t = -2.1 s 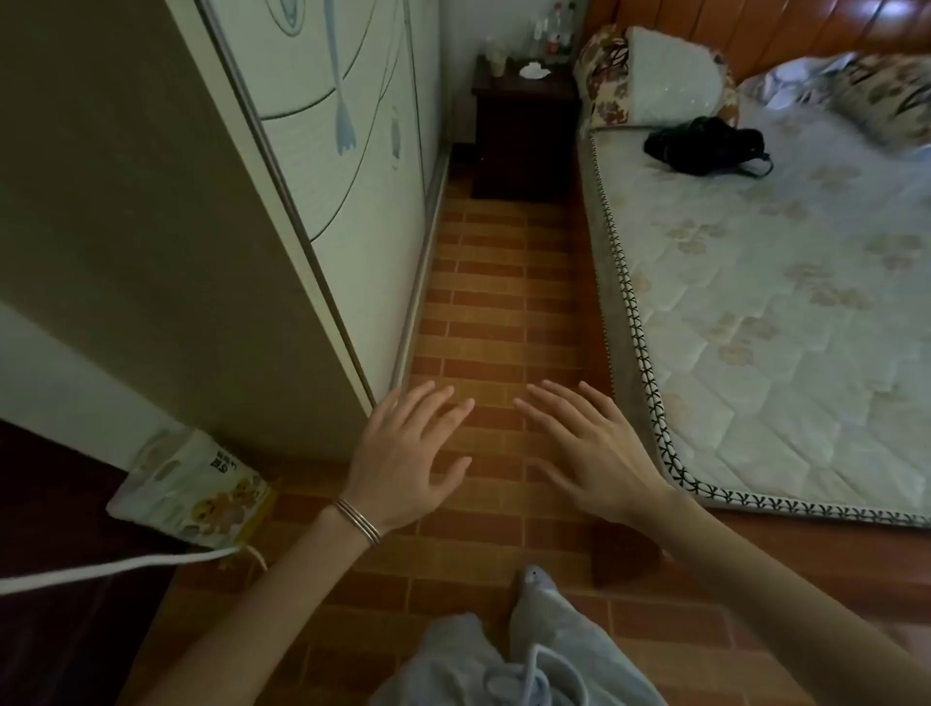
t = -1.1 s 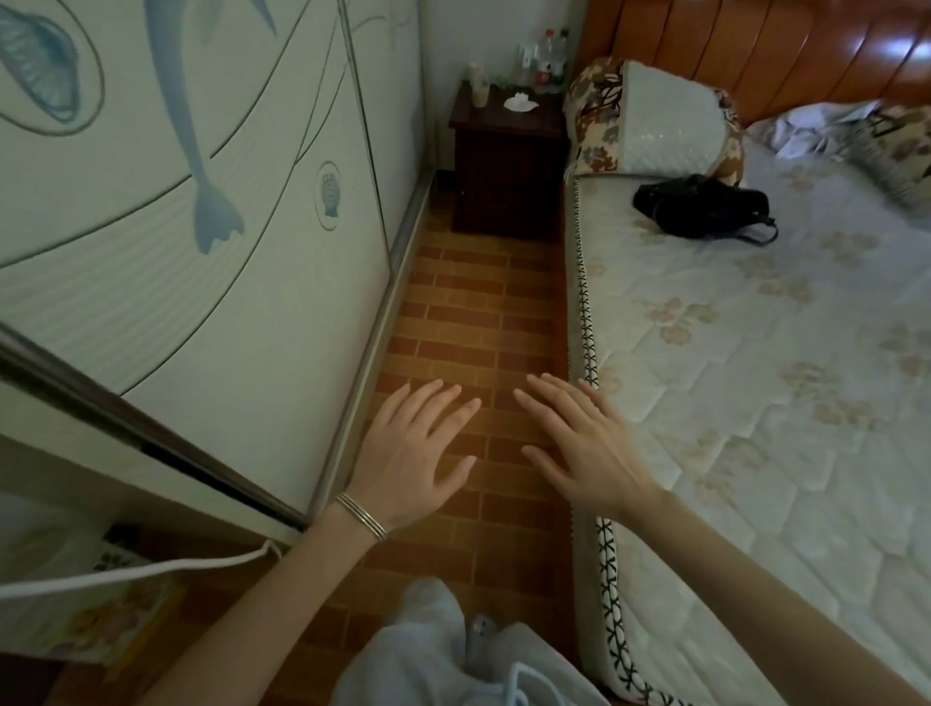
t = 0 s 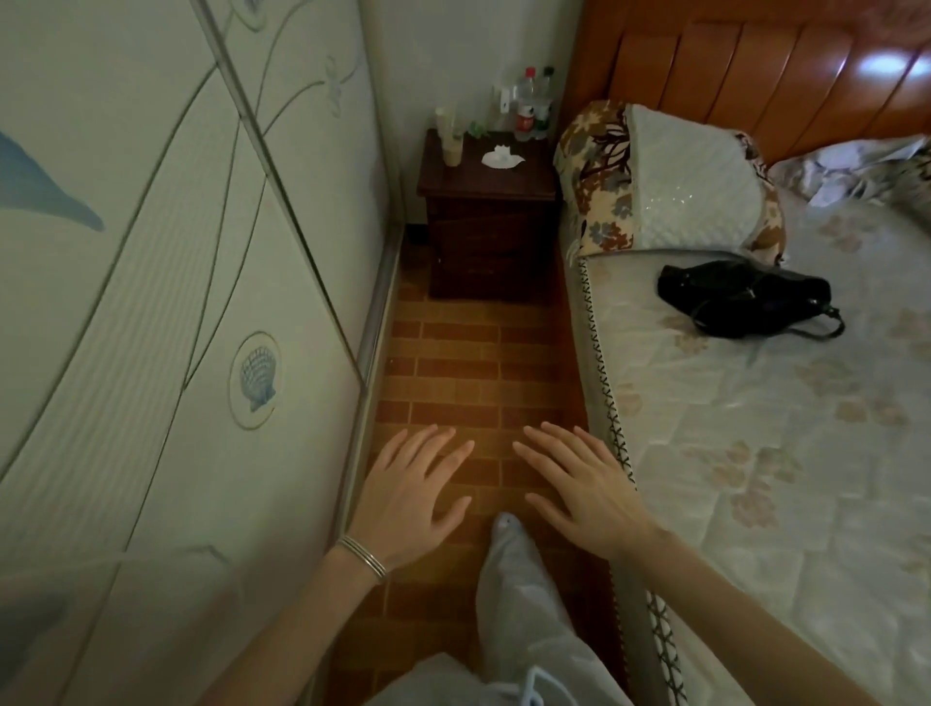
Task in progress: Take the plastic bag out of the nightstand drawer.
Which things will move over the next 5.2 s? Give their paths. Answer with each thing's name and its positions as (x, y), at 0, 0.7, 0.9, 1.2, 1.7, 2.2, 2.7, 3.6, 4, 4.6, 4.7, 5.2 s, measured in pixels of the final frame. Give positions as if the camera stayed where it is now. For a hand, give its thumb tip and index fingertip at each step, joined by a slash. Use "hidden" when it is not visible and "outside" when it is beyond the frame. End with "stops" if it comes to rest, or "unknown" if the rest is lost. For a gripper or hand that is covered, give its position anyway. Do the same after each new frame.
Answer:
dark wooden nightstand drawer: (489, 278) (489, 278) (489, 278) (489, 278) (489, 278) (489, 278) (489, 278) (478, 280) (480, 296) stops
left hand: (471, 496)/(469, 447) (487, 247)/(484, 229) (475, 216)/(474, 198) (465, 154)/(467, 144) (469, 174)/(469, 167) (466, 251)/(466, 241) (463, 285)/(463, 276) (458, 286)/(459, 276) (460, 298)/(463, 286) (458, 290)/(461, 279) (458, 285)/(460, 275) (458, 282)/(457, 276)
right hand: (527, 494)/(518, 445) (518, 247)/(510, 227) (505, 215)/(500, 200) (490, 162)/(488, 149) (495, 172)/(490, 161) (485, 258)/(481, 246) (478, 288)/(477, 277) (479, 277)/(480, 276) (481, 295)/(480, 293) (481, 286)/(477, 284) (482, 276)/(479, 272) (477, 291)/(473, 277)

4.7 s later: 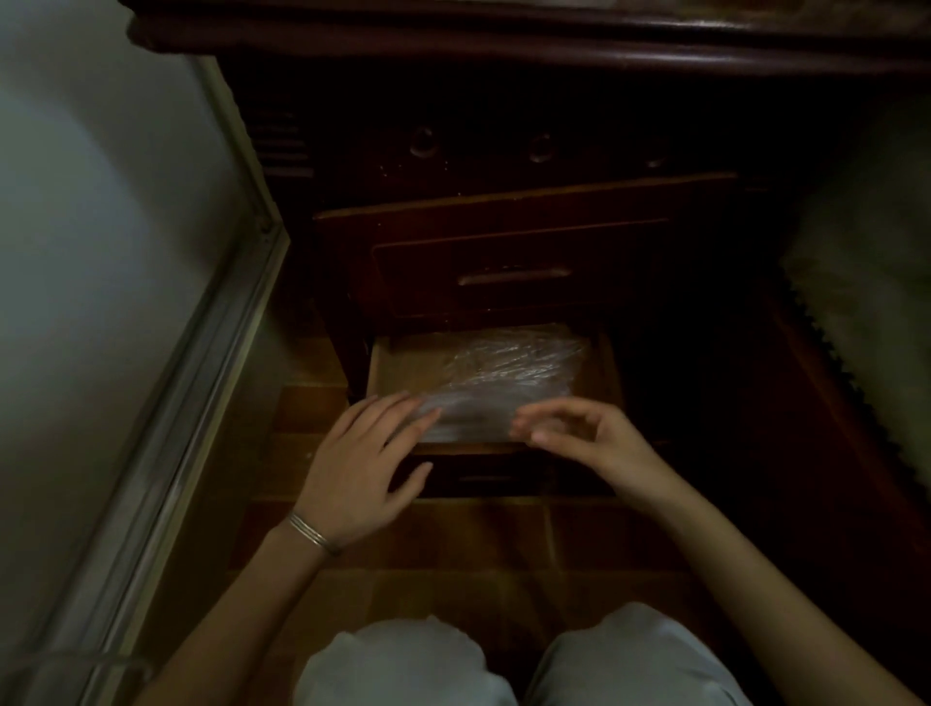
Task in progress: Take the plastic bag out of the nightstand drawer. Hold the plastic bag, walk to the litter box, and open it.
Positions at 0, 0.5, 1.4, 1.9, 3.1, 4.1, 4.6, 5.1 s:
dark wooden nightstand drawer: (495, 469) (495, 469) (495, 469) (495, 469) (494, 379) hidden hidden hidden
translucent white plastic bag: (487, 408) (458, 399) (538, 576) outside (555, 520) hidden hidden hidden
left hand: (429, 459)/(434, 408) (429, 432)/(427, 399) (437, 484)/(439, 397) (483, 595)/(498, 537) (500, 418)/(505, 386) unknown
right hand: (531, 437)/(514, 411) (495, 440)/(478, 387) (556, 477)/(530, 425) (565, 604)/(548, 577) (562, 504)/(552, 479) unknown

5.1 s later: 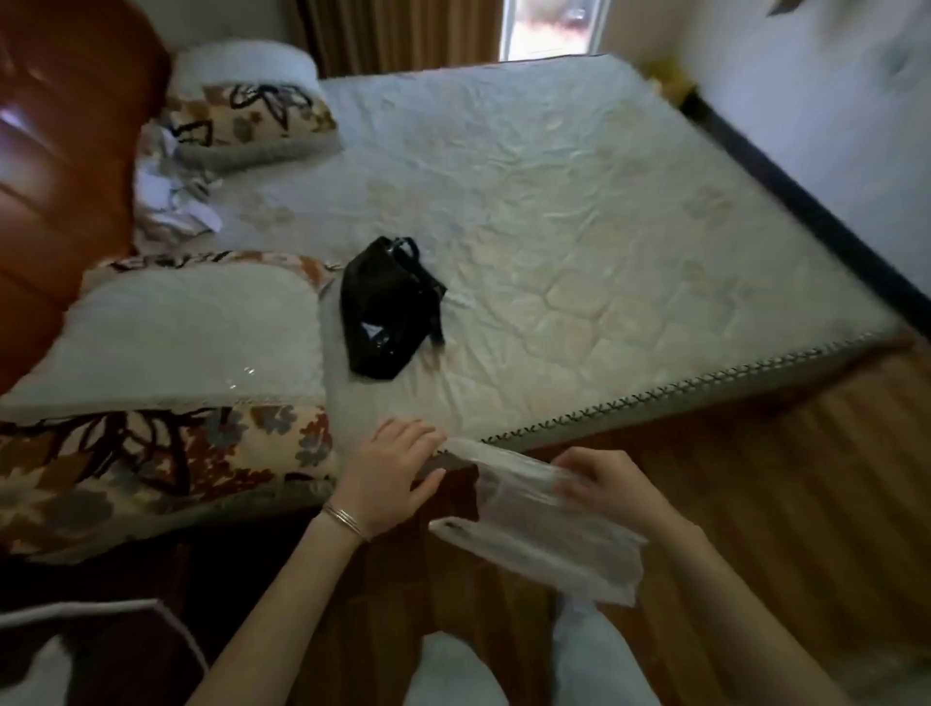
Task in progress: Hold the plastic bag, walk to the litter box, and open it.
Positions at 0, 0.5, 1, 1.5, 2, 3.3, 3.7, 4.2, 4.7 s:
translucent white plastic bag: (544, 525) (859, 514) outside outside outside outside outside outside outside
left hand: (442, 469)/(440, 438) (784, 423)/(782, 401) outside outside outside outside outside outside outside
right hand: (556, 486)/(550, 477) (889, 478)/(884, 466) outside outside outside outside outside outside outside

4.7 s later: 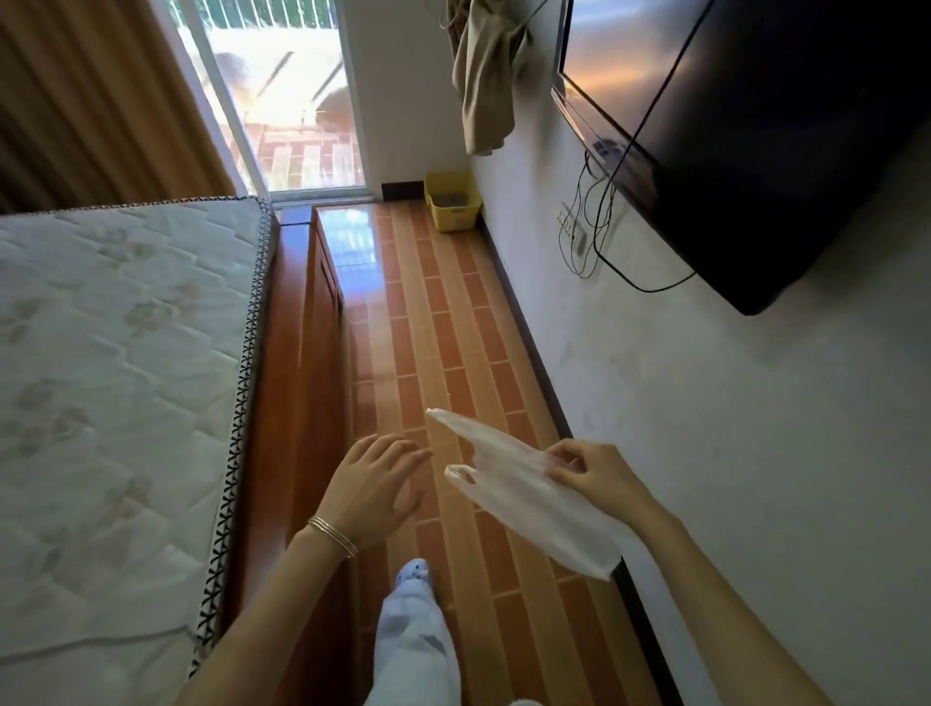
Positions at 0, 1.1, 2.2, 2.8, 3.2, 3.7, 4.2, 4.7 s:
translucent white plastic bag: (534, 496) (453, 236) (381, 112) (394, 89) (393, 78) (370, 60) (364, 64) (383, 53)
left hand: (421, 489)/(427, 459) (391, 223)/(392, 218) (346, 130)/(352, 114) (357, 96)/(363, 83) (357, 86)/(361, 74) (336, 65)/(343, 54) (334, 63)/(343, 55) (357, 49)/(367, 42)
right hand: (541, 470)/(538, 464) (457, 213)/(456, 211) (384, 98)/(386, 103) (398, 79)/(398, 80) (393, 69)/(394, 73) (373, 53)/(374, 55) (371, 57)/(372, 57) (389, 48)/(390, 49)

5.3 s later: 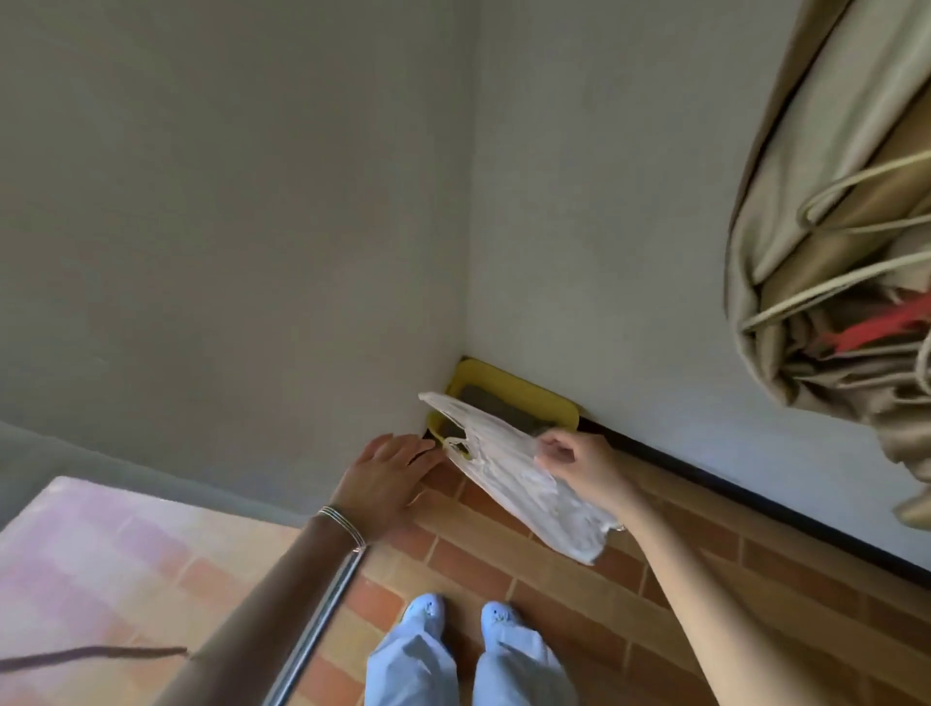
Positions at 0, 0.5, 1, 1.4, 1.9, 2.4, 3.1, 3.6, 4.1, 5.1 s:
translucent white plastic bag: (527, 480) (483, 518) (477, 526) (472, 525) (479, 536) (477, 531) (466, 547) (468, 548) (469, 513) (478, 524)
left hand: (421, 500)/(437, 455) (440, 500)/(445, 478) (446, 516)/(450, 502) (440, 516)/(443, 504) (441, 517)/(444, 504) (446, 524)/(447, 520) (444, 515)/(445, 521) (446, 529)/(456, 513) (445, 527)/(445, 512) unknown
right hand: (536, 456)/(531, 451) (503, 487)/(504, 484) (491, 507)/(492, 501) (479, 510)/(477, 495) (458, 513)/(460, 511) (471, 507)/(473, 505) (500, 527)/(495, 527) (506, 521)/(506, 533) (507, 531)/(498, 519) unknown

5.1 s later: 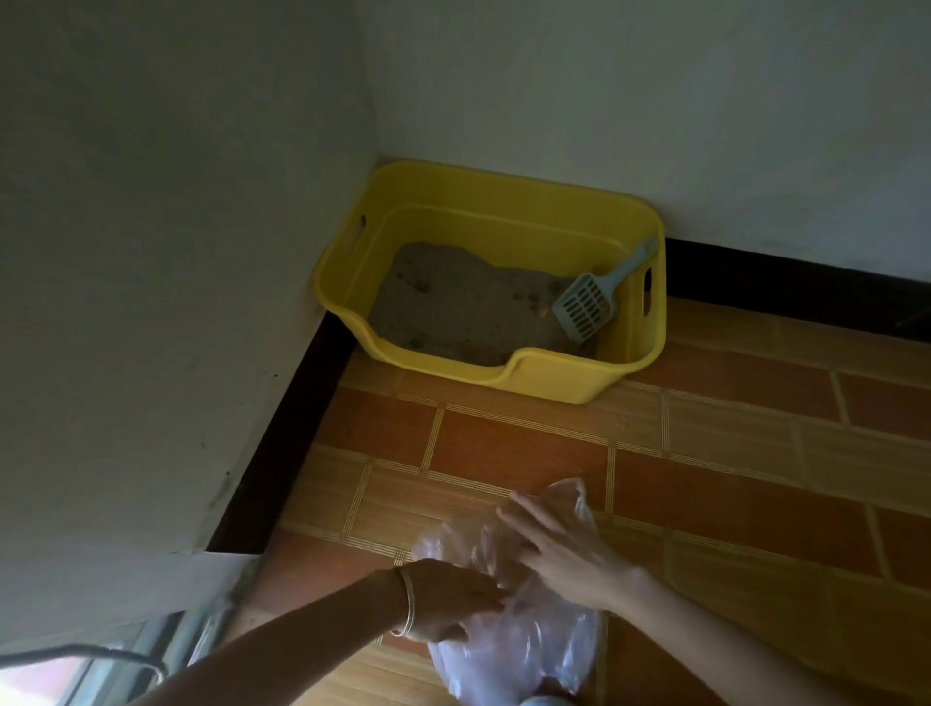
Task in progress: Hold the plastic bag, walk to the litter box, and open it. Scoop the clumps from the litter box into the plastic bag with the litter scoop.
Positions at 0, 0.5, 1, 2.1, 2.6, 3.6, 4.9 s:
translucent white plastic bag: (491, 506) (503, 516) (503, 506) (491, 458) (492, 450) stops
light blue slotted litter scoop: (594, 298) (594, 298) (594, 298) (594, 298) (594, 298) (590, 308) (483, 315)

